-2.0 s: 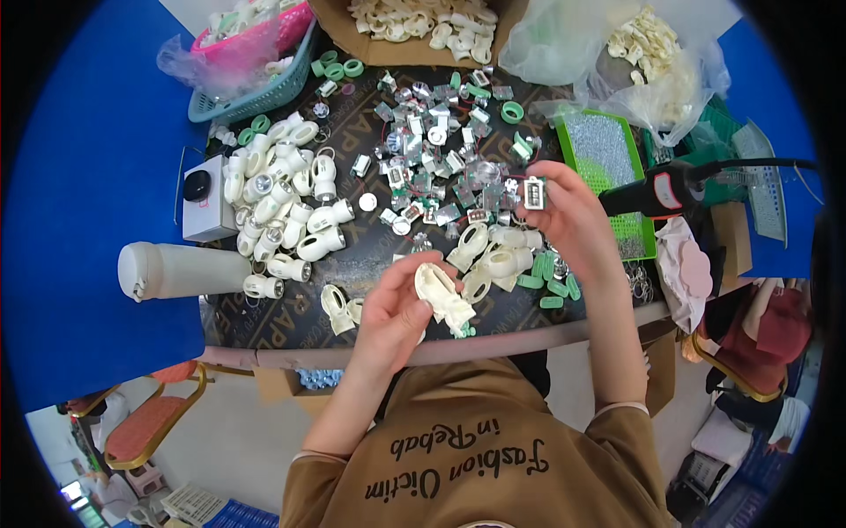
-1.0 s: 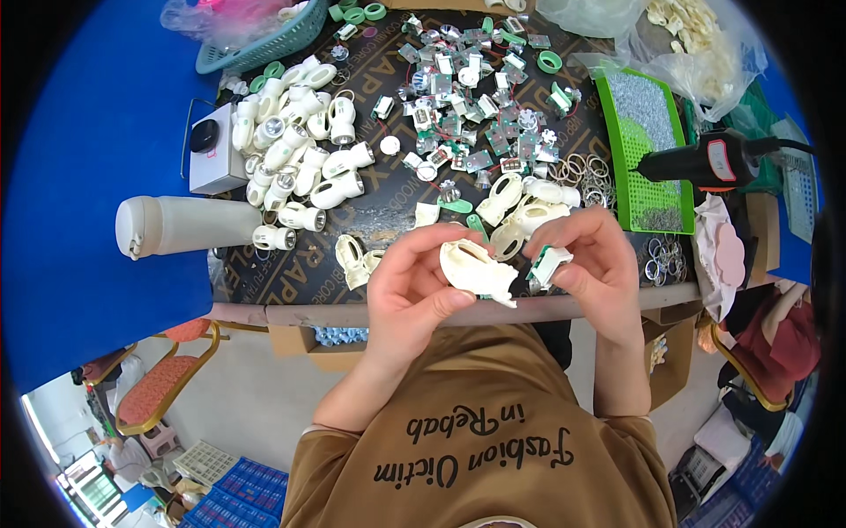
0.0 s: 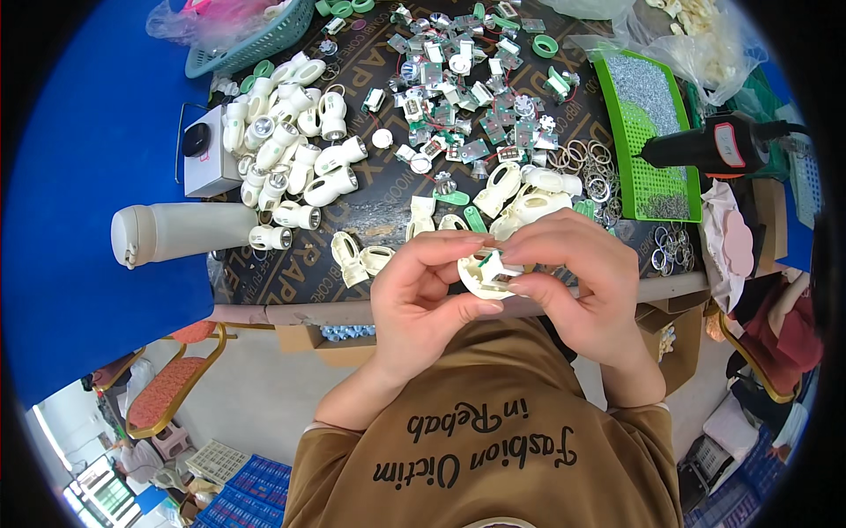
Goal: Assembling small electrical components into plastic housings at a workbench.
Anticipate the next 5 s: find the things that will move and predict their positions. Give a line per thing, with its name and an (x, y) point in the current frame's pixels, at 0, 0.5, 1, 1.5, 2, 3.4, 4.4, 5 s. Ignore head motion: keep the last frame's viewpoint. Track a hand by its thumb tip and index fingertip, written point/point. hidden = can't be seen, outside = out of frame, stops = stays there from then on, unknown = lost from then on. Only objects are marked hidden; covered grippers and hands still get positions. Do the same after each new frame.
cream plastic housing half: (481, 282) (485, 285) (490, 285) (499, 301) (497, 267) (488, 263) (491, 272) (481, 293)
LED and battery module: (497, 268) (496, 273) (491, 275) (503, 296) (480, 273) (485, 276) (492, 287) (484, 296)
left hand: (494, 308)/(473, 246) (498, 311)/(480, 250) (492, 298)/(480, 249) (481, 312)/(489, 242) (502, 283)/(516, 257) (497, 284)/(490, 241) (506, 296)/(496, 249) (489, 308)/(484, 272)
right hand: (517, 278)/(515, 257) (515, 286)/(516, 269) (502, 298)/(501, 261) (524, 300)/(517, 269) (553, 215)/(541, 200) (542, 257)/(543, 246) (527, 261)/(532, 251) (513, 306)/(533, 274)

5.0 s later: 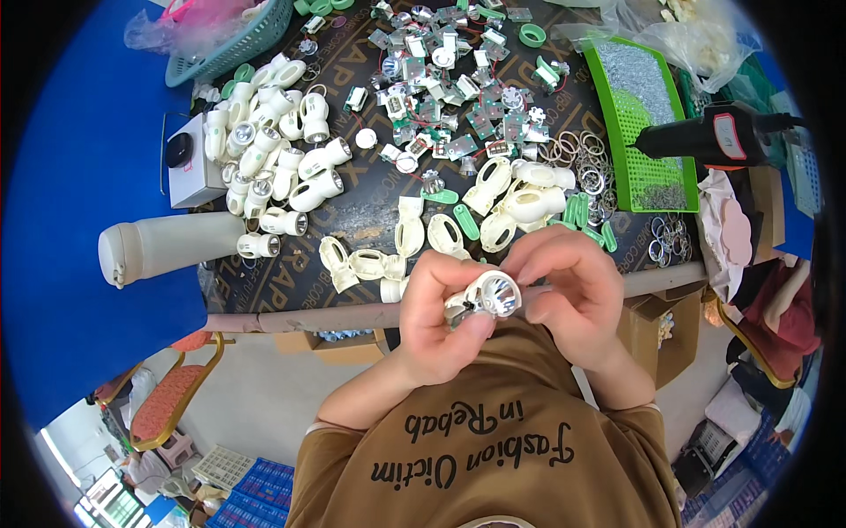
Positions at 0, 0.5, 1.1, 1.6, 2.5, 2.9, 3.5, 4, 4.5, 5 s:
cream plastic housing half: (473, 298) (471, 309) (443, 339) (394, 266) (483, 256) (482, 244) (444, 248) (444, 244) (373, 236) (368, 224)
LED and battery module: (476, 302) (468, 319) (441, 336) (390, 257) (491, 243) (485, 234) (445, 238) (445, 235) (374, 226) (366, 215)
left hand: (482, 314)/(475, 277) (481, 321)/(475, 294) (421, 335)/(434, 296) (370, 290)/(345, 251) (473, 295)/(453, 267) (470, 291)/(444, 261) (430, 284)/(405, 259) (424, 280)/(404, 254) (366, 269)/(339, 246) (356, 264)/(322, 240)
right hand: (506, 311)/(526, 279) (494, 312)/(522, 288) (532, 311)/(537, 304) (510, 270)/(493, 260) (510, 288)/(513, 269) (513, 284)/(500, 256) (542, 58)/(534, 48) (528, 46)/(522, 27) (510, 44)/(498, 26) (453, 258)/(430, 242)

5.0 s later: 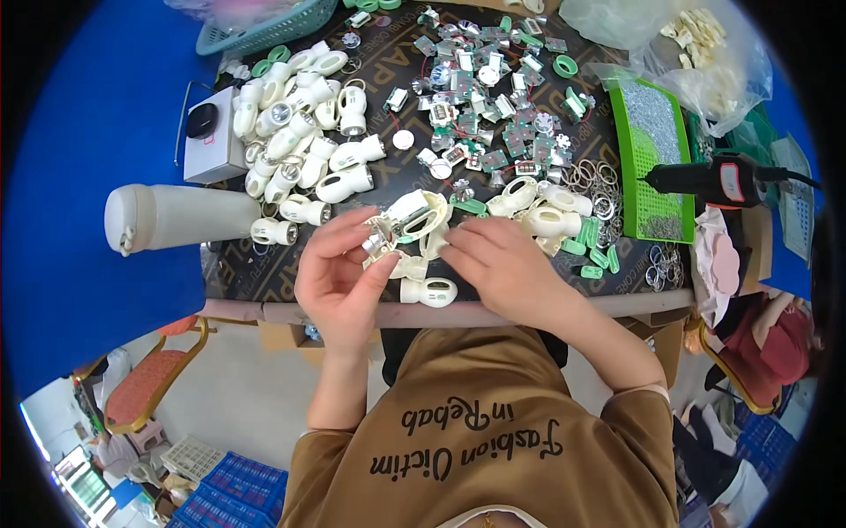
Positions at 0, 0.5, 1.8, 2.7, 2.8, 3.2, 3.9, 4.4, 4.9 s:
cream plastic housing half: (408, 220) (407, 221) (390, 230) (390, 229) (389, 229) (388, 225) (419, 222) (460, 224) (509, 236)
LED and battery module: (407, 211) (406, 211) (389, 221) (388, 220) (388, 221) (385, 216) (418, 214) (460, 215) (492, 240)
cream plastic housing cover: (435, 239) (527, 215) (553, 221) (553, 221) (553, 221) (544, 219) (546, 220) (595, 208) (541, 228)
cream plastic housing half: (474, 246) (474, 246) (472, 257) (430, 248) (407, 245) (403, 225) stops
left hand: (390, 258)/(361, 230) (391, 256)/(360, 230) (375, 265)/(343, 240) (376, 261)/(344, 238) (373, 263)/(339, 239) (374, 258)/(341, 234) (399, 259)/(369, 232) (436, 261)/(413, 230) (484, 274)/(469, 234)
right hand: (475, 263)/(455, 246) (549, 205)/(536, 180) (486, 293)/(483, 266) (462, 272)/(446, 255) (436, 274)/(419, 254) (555, 230)/(544, 197) (556, 239)/(554, 202) (596, 214)/(600, 193) (583, 244)/(568, 200)

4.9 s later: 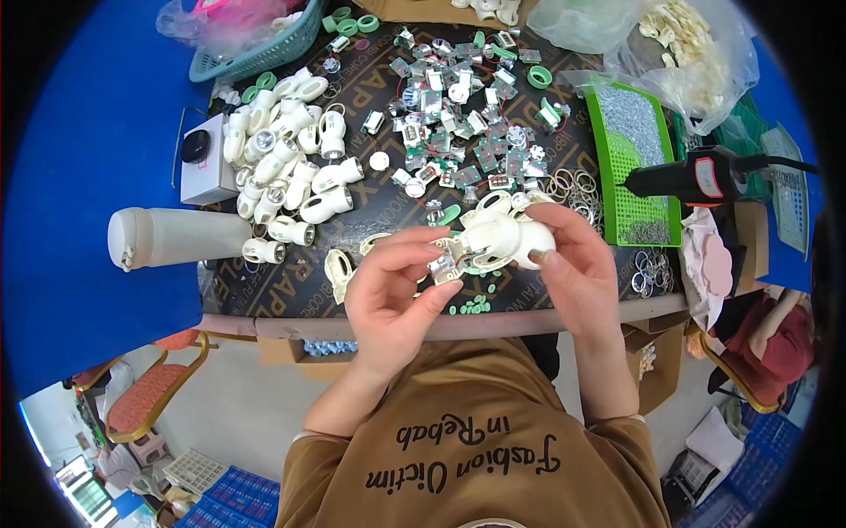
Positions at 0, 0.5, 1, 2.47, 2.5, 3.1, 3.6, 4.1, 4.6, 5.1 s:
cream plastic housing half: (473, 251) (480, 271) (482, 274) (478, 299) (475, 306) (433, 301) (450, 262) (458, 262) (451, 275) (455, 303)
cream plastic housing cover: (510, 242) (495, 259) (486, 262) (475, 293) (471, 300) (428, 298) (447, 260) (457, 260) (448, 278) (448, 304)
metal key ring with chain: hidden hidden hidden hidden hidden (565, 182) (567, 228) (541, 256) (515, 289) (501, 294)
left hand: (451, 288)/(432, 251) (465, 299)/(431, 246) (469, 302)/(433, 242) (446, 328)/(441, 233) (412, 301)/(447, 222) (451, 294)/(456, 270) (483, 273)/(468, 233) (494, 280)/(477, 229) (490, 291)/(471, 244) (436, 279)/(471, 261)
right hand: (549, 255)/(535, 212) (548, 262)/(535, 238) (533, 262)/(516, 239) (515, 293)/(486, 273) (511, 302)/(482, 287) (583, 204)/(578, 191) (593, 224)/(575, 222) (571, 254)/(553, 247) (504, 299)/(510, 277) (511, 303)/(514, 289)

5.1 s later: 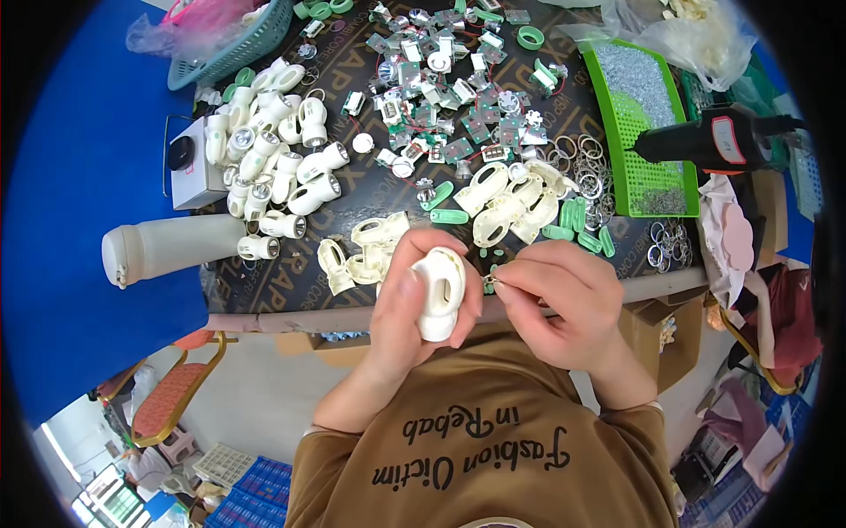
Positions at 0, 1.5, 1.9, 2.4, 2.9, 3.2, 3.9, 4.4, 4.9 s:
cream plastic housing half: (442, 293) (451, 296) (443, 305) (479, 278) (487, 303) (480, 277) (491, 293) (339, 274) (245, 141)
LED and battery module: hidden hidden hidden (494, 273) (508, 301) (505, 271) hidden hidden hidden
cream plastic housing cover: (438, 293) (449, 306) (439, 305) (481, 290) (487, 313) (483, 286) (490, 289) (342, 276) (248, 142)
metal key ring with chain: (494, 280) (486, 287) (474, 285) hidden hidden hidden hidden hidden hidden
left hand: (416, 269)/(459, 245) (458, 319)/(452, 266) (430, 293)/(463, 269) (489, 316)/(467, 253) (480, 321)/(474, 283) (493, 316)/(475, 249) (489, 310)/(480, 264) (344, 283)/(329, 260) (252, 149)/(231, 132)
right hand: (508, 289)/(508, 274) (497, 298)/(505, 295) (488, 294)/(491, 287) (492, 301)/(493, 254) (493, 316)/(489, 274) (517, 290)/(495, 247) (493, 298)/(486, 271) (586, 210)/(581, 194) (595, 208)/(590, 195)

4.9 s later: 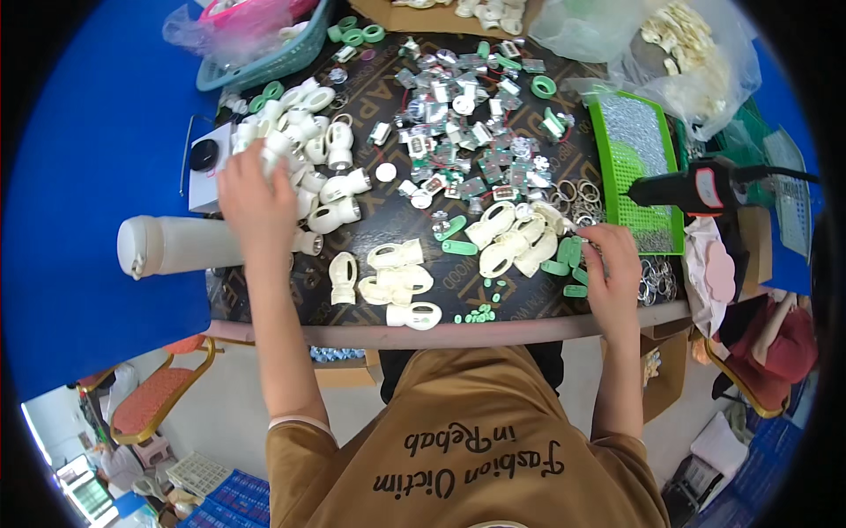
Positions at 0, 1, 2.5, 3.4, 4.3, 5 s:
cream plastic housing half: (406, 280) (413, 279) (400, 298) (514, 344) (394, 323) (396, 307)
cream plastic housing half: (551, 218) (578, 252) (511, 288) (570, 298) hidden hidden
left hand: (280, 163)/(262, 143) (397, 267)/(399, 244) (370, 295)/(385, 250) (514, 346)/(542, 319) (379, 327)/(387, 279) (377, 309)/(391, 258)
right hand: (590, 247)/(586, 235) (593, 253)/(592, 237) (531, 307)/(528, 286) (580, 307)/(580, 292) (441, 196)/(415, 184) (451, 197)/(430, 174)

